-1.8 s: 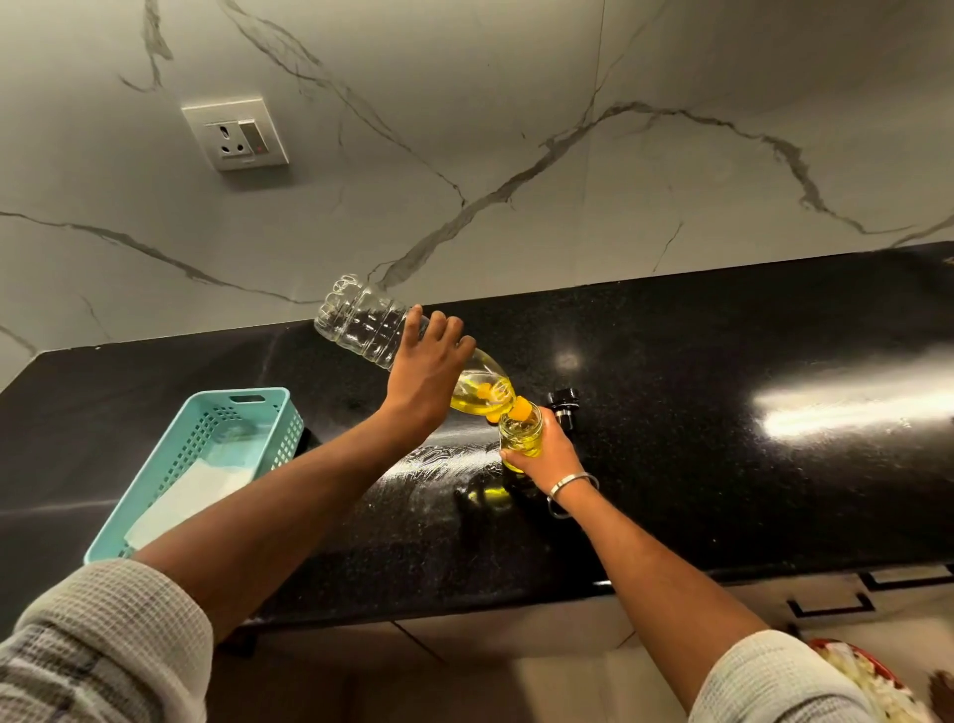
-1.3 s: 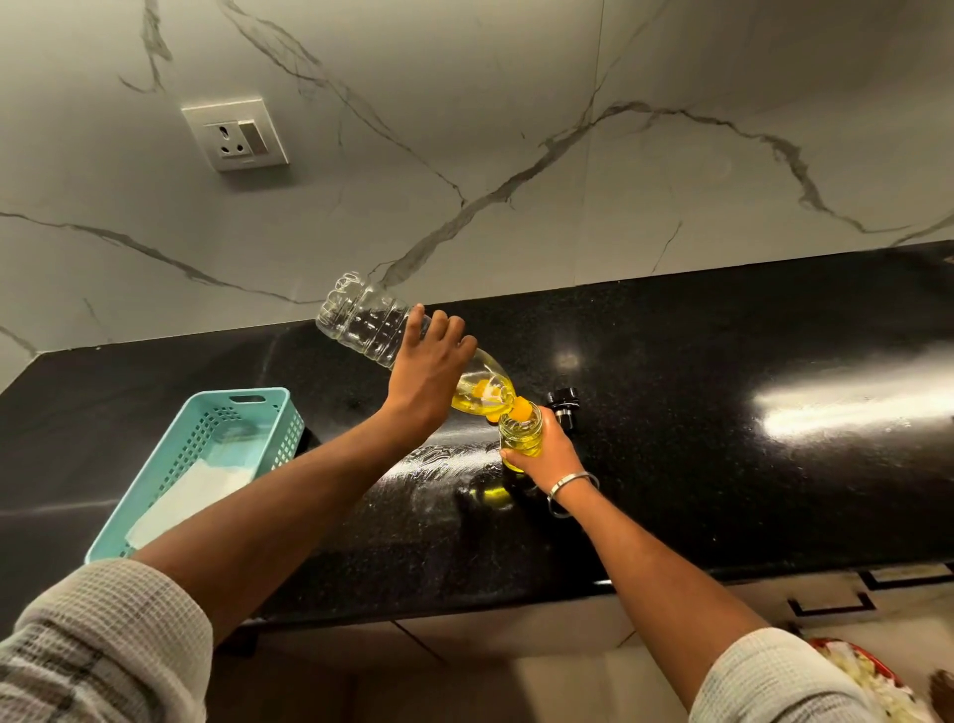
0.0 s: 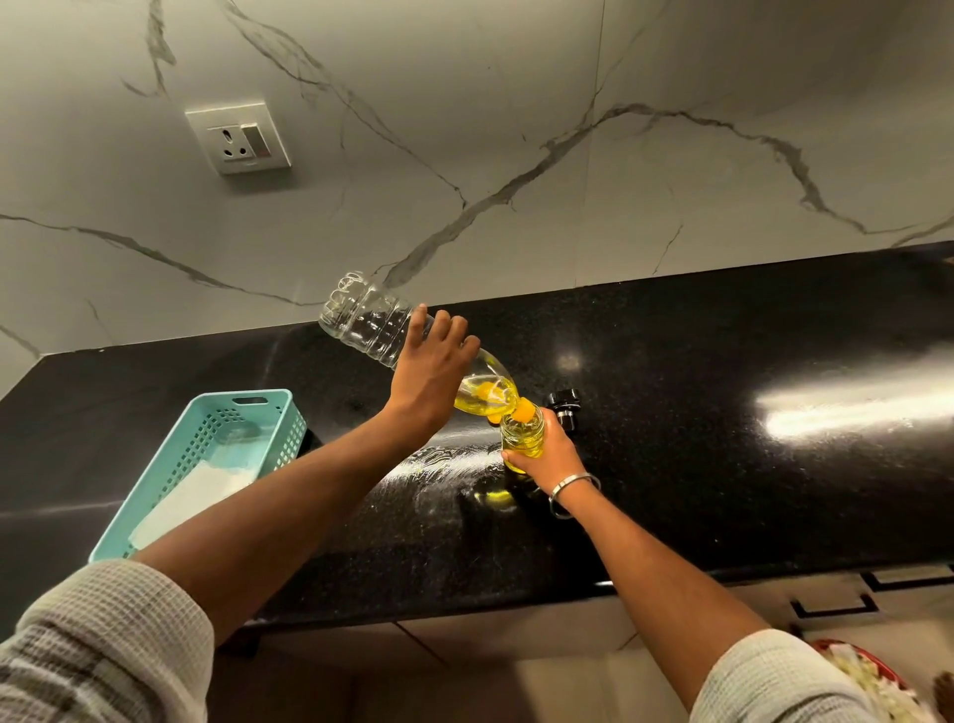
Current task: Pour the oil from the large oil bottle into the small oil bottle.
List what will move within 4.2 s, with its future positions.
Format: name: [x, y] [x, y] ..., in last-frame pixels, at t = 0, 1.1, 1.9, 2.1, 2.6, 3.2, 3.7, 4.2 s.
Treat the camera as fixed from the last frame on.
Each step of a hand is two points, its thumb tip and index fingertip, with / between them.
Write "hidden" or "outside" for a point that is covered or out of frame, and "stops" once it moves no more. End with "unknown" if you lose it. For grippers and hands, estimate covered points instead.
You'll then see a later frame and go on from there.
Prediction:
large clear plastic oil bottle: [425, 352] [426, 352] [432, 344] [433, 343] [426, 346] [424, 337] [431, 334] [432, 331]

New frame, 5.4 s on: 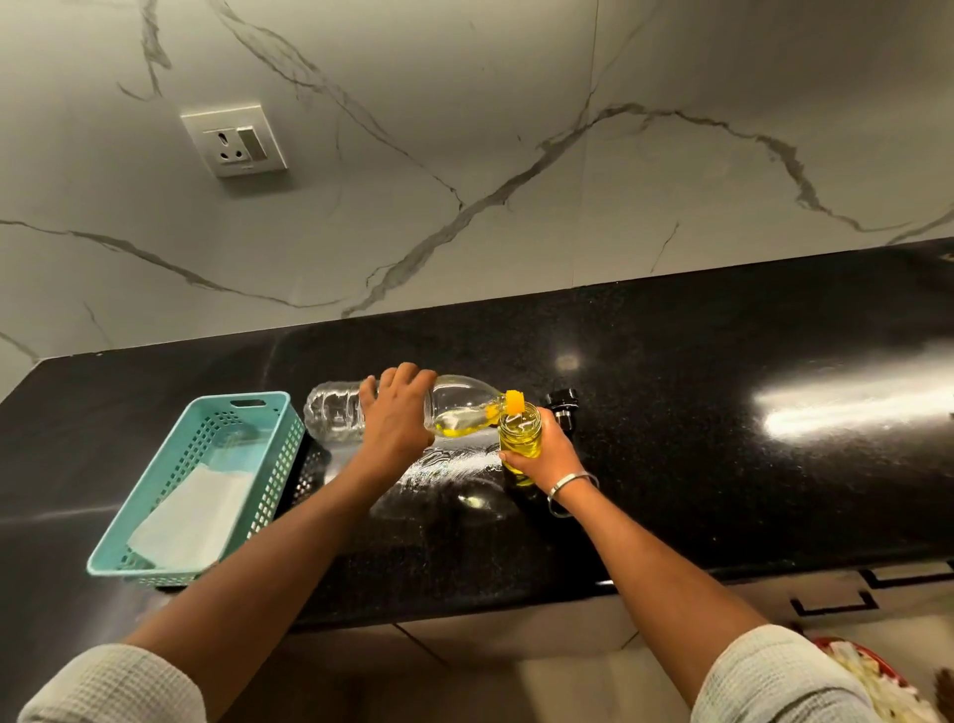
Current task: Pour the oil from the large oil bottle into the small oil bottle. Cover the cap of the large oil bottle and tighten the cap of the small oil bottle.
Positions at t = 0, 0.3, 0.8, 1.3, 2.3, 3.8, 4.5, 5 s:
yellow bottle cap: [493, 414] [493, 414] [493, 414] [493, 414] [493, 412] [383, 327] stops
left hand: [431, 428]/[435, 372] [458, 435]/[433, 375] [458, 406]/[421, 373] [449, 416]/[410, 385] [441, 424]/[406, 390] stops
right hand: [498, 458]/[521, 416] [496, 455]/[528, 406] [555, 388]/[547, 380] [546, 391]/[536, 387] [504, 416]/[481, 413] [400, 335]/[383, 319] [390, 342]/[377, 330] [383, 339]/[362, 332]

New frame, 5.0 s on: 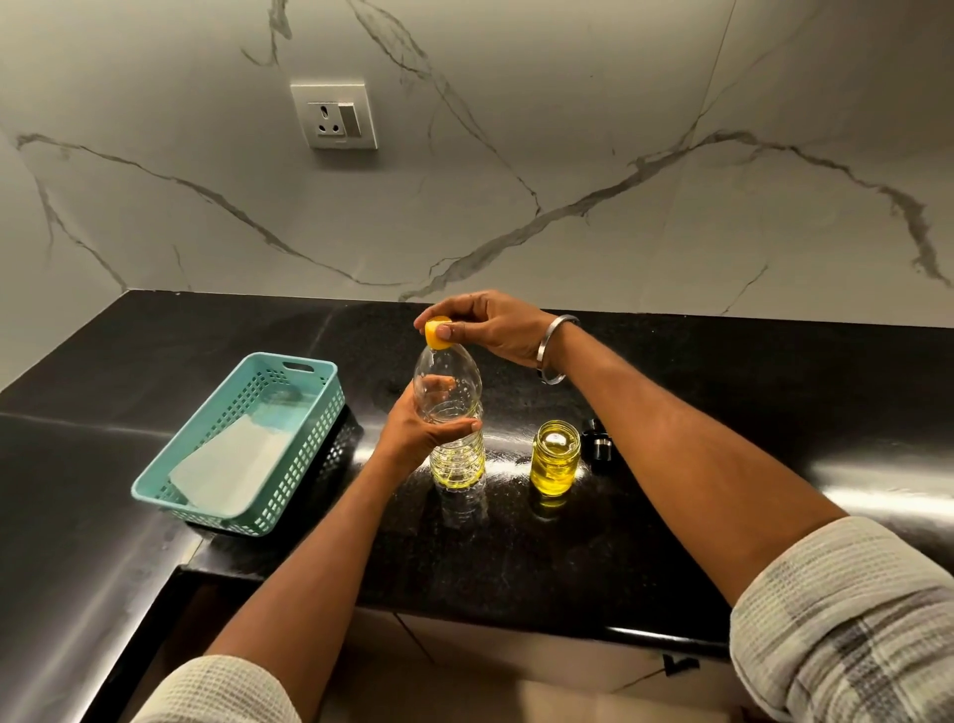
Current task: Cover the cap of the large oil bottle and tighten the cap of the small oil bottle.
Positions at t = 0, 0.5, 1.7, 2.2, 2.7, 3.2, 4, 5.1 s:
black spray cap: [598, 438] [598, 438] [598, 438] [597, 423] [608, 404] [588, 420] [580, 424] [578, 415]
left hand: [476, 428]/[453, 386] [477, 428]/[452, 386] [575, 511]/[531, 463] [583, 508]/[529, 448] [603, 492]/[534, 417] [575, 452]/[549, 388] [581, 455]/[554, 410] [586, 450]/[556, 412]
right hand: [439, 333]/[421, 322] [434, 334]/[427, 319] [607, 416]/[610, 399] [594, 439]/[599, 419] [600, 400]/[596, 402] [583, 412]/[567, 424] [588, 415]/[571, 418] [582, 419]/[560, 397]

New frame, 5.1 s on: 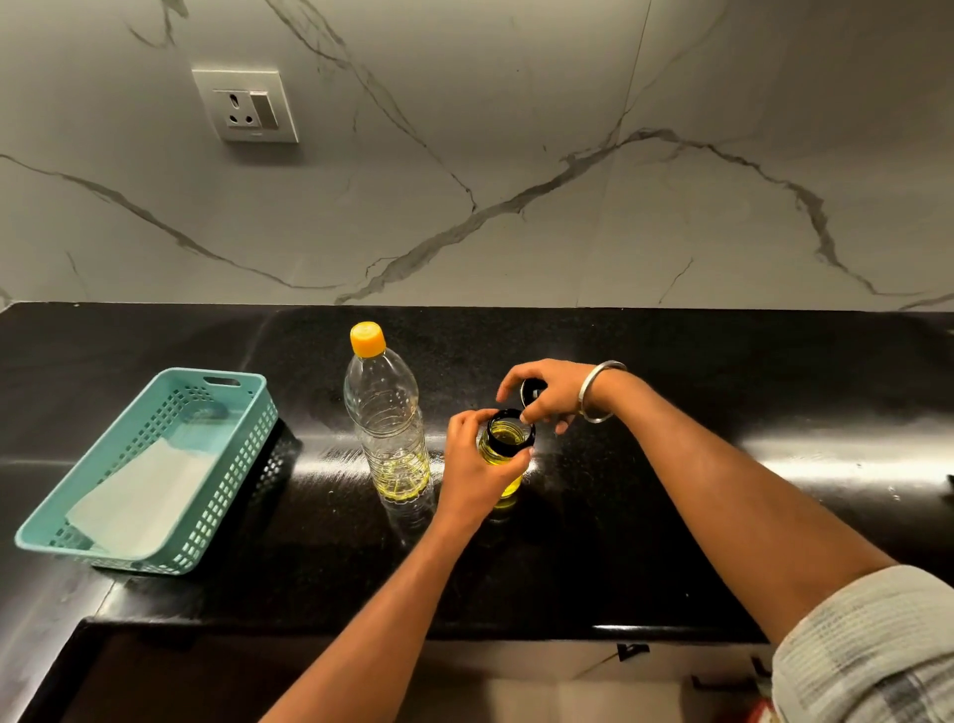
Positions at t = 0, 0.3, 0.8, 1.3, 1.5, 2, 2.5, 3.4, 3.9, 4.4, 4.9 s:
black spray cap: [519, 417] [512, 424] [504, 429] stops
left hand: [530, 451]/[500, 413] [524, 455]/[493, 418] [525, 475]/[482, 417] [522, 475]/[499, 434] stops
right hand: [525, 420]/[503, 398] [513, 443]/[495, 415] [515, 463]/[495, 419] [497, 462]/[495, 413] [522, 460]/[488, 422] [523, 458]/[477, 422] [526, 450]/[474, 429] [492, 455]/[510, 422] [491, 449]/[489, 409] [499, 450]/[483, 414] [499, 432]/[489, 411]

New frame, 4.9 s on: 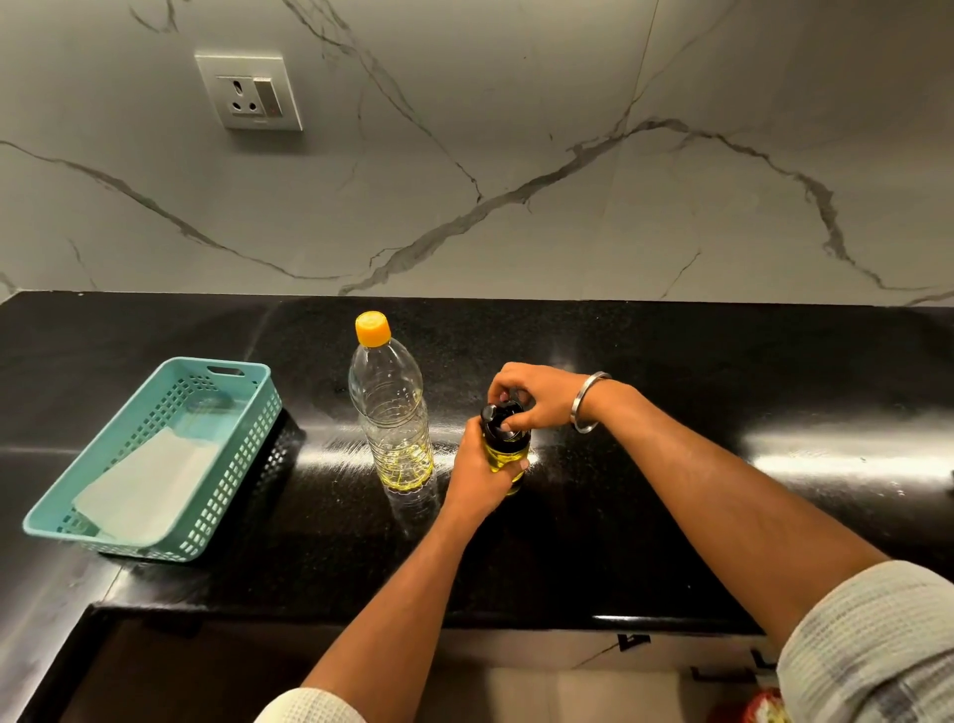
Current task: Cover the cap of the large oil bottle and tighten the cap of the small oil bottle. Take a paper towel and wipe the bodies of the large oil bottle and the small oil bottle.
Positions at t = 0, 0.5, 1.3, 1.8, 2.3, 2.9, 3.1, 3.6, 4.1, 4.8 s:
left hand: [527, 461]/[502, 424] [528, 462]/[502, 425] [527, 461]/[501, 424] [494, 490]/[472, 453] [436, 447]/[367, 407] [411, 436]/[357, 403] [312, 425]/[302, 409] [257, 439]/[239, 402] [164, 452]/[144, 416] [78, 476]/[70, 455]
right hand: [504, 423]/[493, 402] [514, 424]/[503, 402] [510, 426]/[497, 409] [498, 480]/[503, 409] [486, 469]/[496, 421] [473, 460]/[502, 397] [504, 395]/[519, 360] [453, 330]/[448, 323] [200, 226]/[195, 211] [149, 492]/[129, 473]

